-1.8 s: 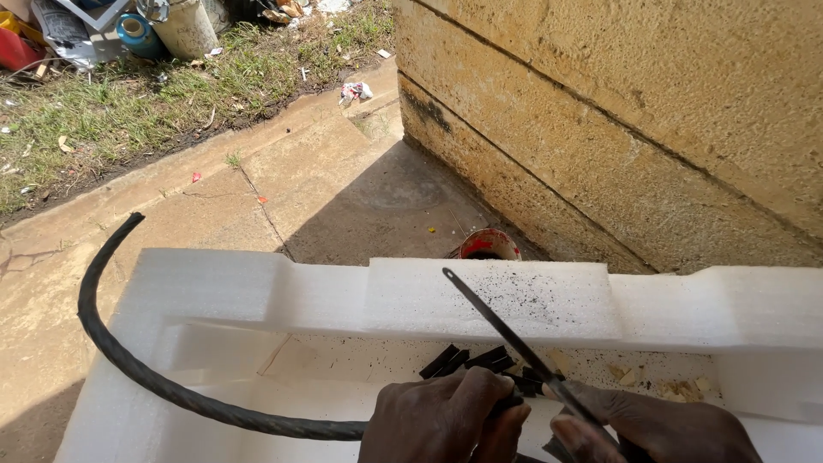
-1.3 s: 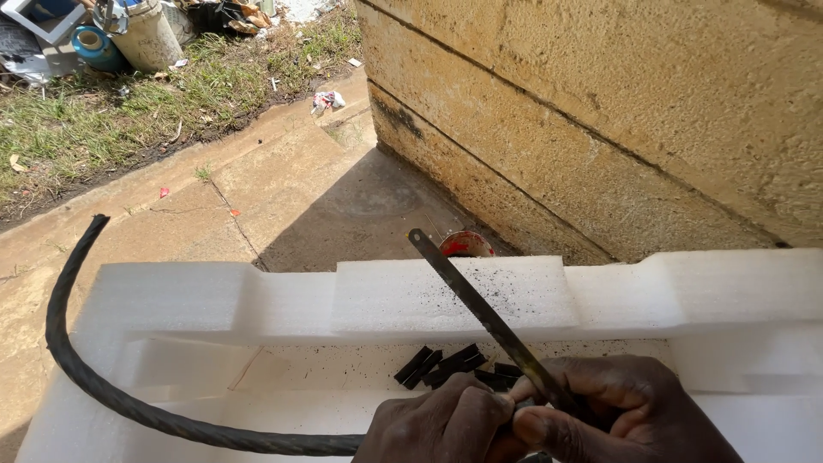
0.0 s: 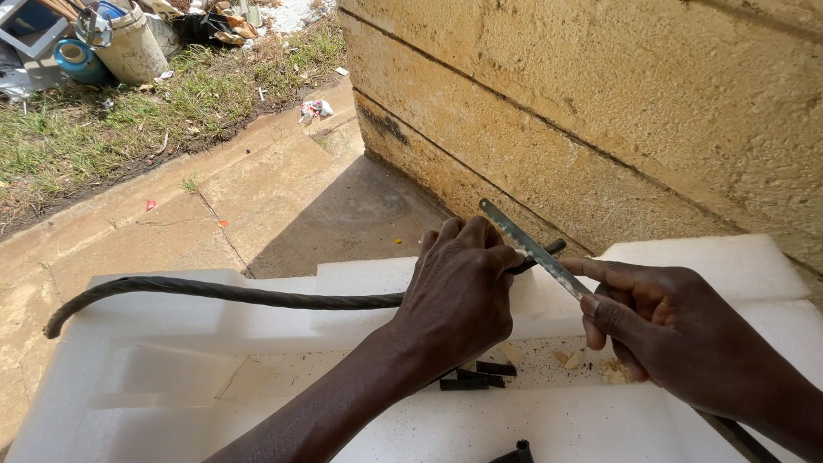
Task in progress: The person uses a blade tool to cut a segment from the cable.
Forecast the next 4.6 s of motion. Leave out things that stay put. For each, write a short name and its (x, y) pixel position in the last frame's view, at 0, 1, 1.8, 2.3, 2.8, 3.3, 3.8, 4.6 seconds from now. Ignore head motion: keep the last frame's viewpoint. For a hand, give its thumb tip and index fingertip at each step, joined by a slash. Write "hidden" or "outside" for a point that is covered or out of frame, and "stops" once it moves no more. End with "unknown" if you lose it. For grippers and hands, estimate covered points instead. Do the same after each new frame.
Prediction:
long black cable: (289, 300) (298, 319) (289, 293) (278, 290) (277, 275) (285, 266) (281, 260) (297, 274)
hacksaw blade: (592, 302) (576, 298) (577, 303) (550, 291) (561, 287) (573, 291) (581, 301) (568, 289)
left hand: (505, 278)/(522, 270) (499, 283)/(504, 282) (496, 291)/(508, 283) (494, 312)/(504, 285) (488, 299)/(499, 278) (491, 291)/(500, 275) (491, 280)/(496, 270) (499, 285)/(503, 273)
right hand: (587, 304)/(553, 262) (575, 315)/(544, 256) (565, 310)/(535, 256) (554, 304)/(517, 259) (543, 289)/(501, 267) (549, 294)/(508, 265) (552, 297)/(508, 255) (550, 290)/(516, 265)

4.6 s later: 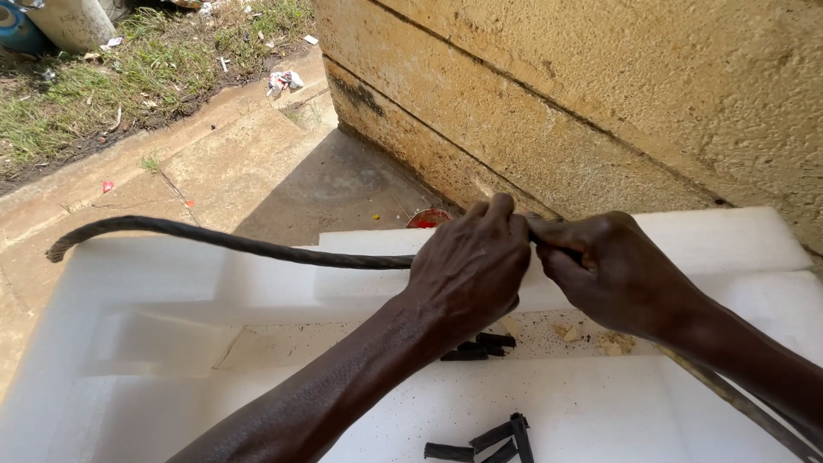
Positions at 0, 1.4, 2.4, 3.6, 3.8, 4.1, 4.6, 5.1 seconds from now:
long black cable: (283, 253) (349, 263) (351, 254) (357, 265) (350, 254) (341, 261) (164, 142) (234, 367)
hacksaw blade: (568, 257) (575, 279) (589, 295) (573, 279) (596, 321) (610, 305) (645, 258) (545, 263)
left hand: (496, 257)/(500, 244) (488, 261)/(496, 243) (493, 257)/(497, 242) (506, 262)/(509, 247) (517, 246)/(498, 249) (510, 229)/(503, 225) (442, 131)/(423, 137) (463, 320)/(450, 310)
right hand: (550, 259)/(514, 235) (568, 294)/(532, 241) (590, 320)/(555, 257) (552, 268)/(525, 224) (600, 346)/(572, 286) (612, 326)/(586, 262) (668, 314)/(633, 308) (508, 268)/(518, 290)

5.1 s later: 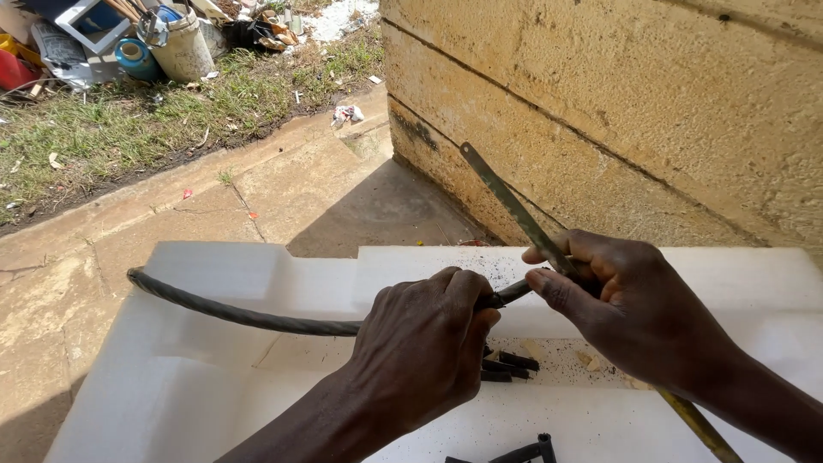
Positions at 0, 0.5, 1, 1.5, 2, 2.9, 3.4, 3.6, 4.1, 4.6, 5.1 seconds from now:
long black cable: (289, 325) (250, 338) (198, 419) (123, 447) (115, 446) (85, 437) (71, 438) (67, 432) (494, 285) (268, 278) (321, 298)
hacksaw blade: (572, 273) (496, 275) (565, 283) (536, 301) (536, 298) (533, 309) (531, 309) (512, 293) (620, 285) (586, 306) (558, 345)
left hand: (490, 315)/(479, 305) (520, 320)/(527, 319) (493, 280)/(495, 302) (487, 271)/(496, 303) (492, 270)/(500, 295) (500, 284)/(503, 305) (495, 277)/(501, 294) (489, 278)/(494, 295) (503, 289)/(507, 295) (501, 322)/(503, 307) (503, 311)/(488, 319)
right hand: (536, 273)/(545, 295) (522, 333)/(525, 380) (568, 300)/(548, 238) (554, 332)/(522, 276) (553, 330)/(518, 275) (549, 341)/(518, 282) (547, 343)/(519, 278) (537, 331)/(499, 269) (579, 286)/(567, 238) (579, 314)/(549, 255) (579, 383)/(548, 314)

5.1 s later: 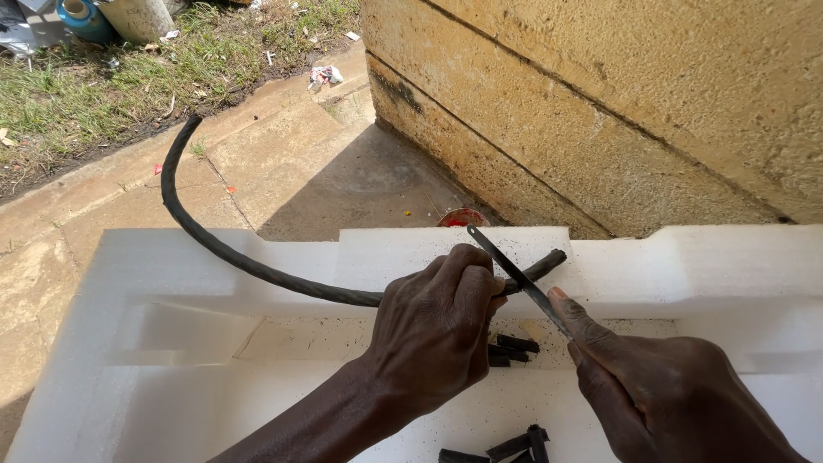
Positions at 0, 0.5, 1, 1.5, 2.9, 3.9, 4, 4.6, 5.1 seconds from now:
long black cable: (296, 284) (298, 293) (282, 295) (287, 312) (181, 450) (551, 279) (545, 286) (562, 324) (512, 305)
hacksaw blade: (559, 322) (557, 324) (558, 324) (697, 319) (568, 296) (565, 301) (563, 309) (561, 297) (641, 319)
left hand: (500, 289)/(484, 297) (496, 295)/(486, 299) (499, 285)/(492, 281) (520, 297)/(515, 288) (554, 292)/(558, 331) (551, 289)/(550, 315) (542, 296)/(542, 320) (561, 339)/(559, 357) (525, 310)/(531, 326)
right hand: (582, 360)/(549, 289) (584, 367)/(546, 295) (589, 378)/(557, 304) (668, 351)/(655, 304) (617, 376)/(579, 294) (614, 395)/(585, 310) (612, 398)/(581, 315) (585, 361)/(561, 279) (633, 358)/(593, 296)

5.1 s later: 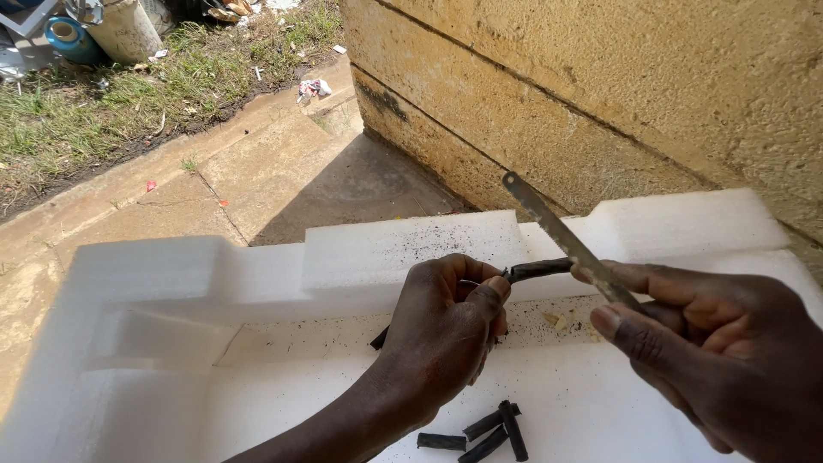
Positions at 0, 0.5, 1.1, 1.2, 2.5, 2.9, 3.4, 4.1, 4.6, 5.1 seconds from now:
long black cable: (495, 280) (471, 284) (464, 281) (467, 295) (182, 350) (189, 353) (189, 418) (171, 438) (223, 355) (309, 269)
hacksaw blade: (611, 286) (530, 278) (545, 271) (542, 272) (534, 361) (529, 361) (545, 330) (573, 300) (607, 255) (616, 270)
short black cable segment: hidden hidden hidden hidden hidden hidden (506, 398) (601, 339) stops
left hand: (507, 284)/(513, 299) (477, 287)/(471, 306) (472, 293)/(464, 293) (481, 308)/(475, 304) (456, 361)/(464, 352) (476, 354)/(471, 359) (505, 352)/(506, 360) (503, 320)/(514, 331) (525, 263)/(515, 291) (473, 262)/(482, 264)
right hand: (604, 320)/(569, 269) (502, 304)/(505, 316) (538, 282)/(500, 266) (541, 290)/(502, 272) (546, 390)/(547, 401) (531, 383)/(546, 412) (513, 356)/(507, 380) (542, 346)/(517, 293) (546, 259)/(528, 234) (576, 211)/(554, 222)

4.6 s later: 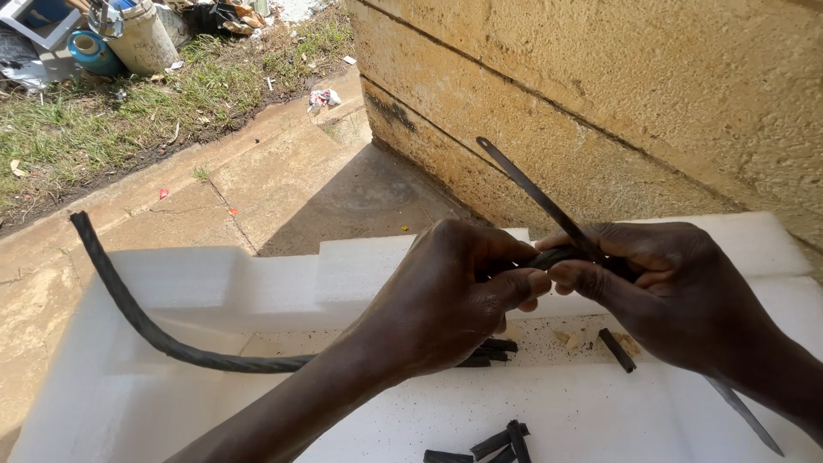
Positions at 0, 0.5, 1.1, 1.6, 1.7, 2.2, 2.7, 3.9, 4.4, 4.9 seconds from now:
long black cable: (238, 364) (320, 280) (311, 291) (304, 288) (303, 287) (302, 287) (305, 291) (315, 277) (324, 277) (325, 279)
hacksaw blade: (617, 270) (626, 285) (599, 298) (595, 289) (599, 292) (595, 294) (598, 300) (711, 333) (737, 281) (756, 243)
left hand: (535, 278)/(525, 305) (482, 274)/(491, 277) (512, 259)/(504, 259) (513, 257)/(508, 247) (505, 262)/(507, 249) (505, 260)/(505, 251) (494, 266)/(501, 252) (520, 252)/(507, 245) stops
right hand: (556, 273)/(537, 248) (585, 225)/(563, 236) (563, 267)/(527, 227) (585, 289)/(536, 241) (594, 296)/(543, 247) (583, 291)/(536, 246) (578, 287)/(526, 247) (685, 299)/(645, 227) unknown

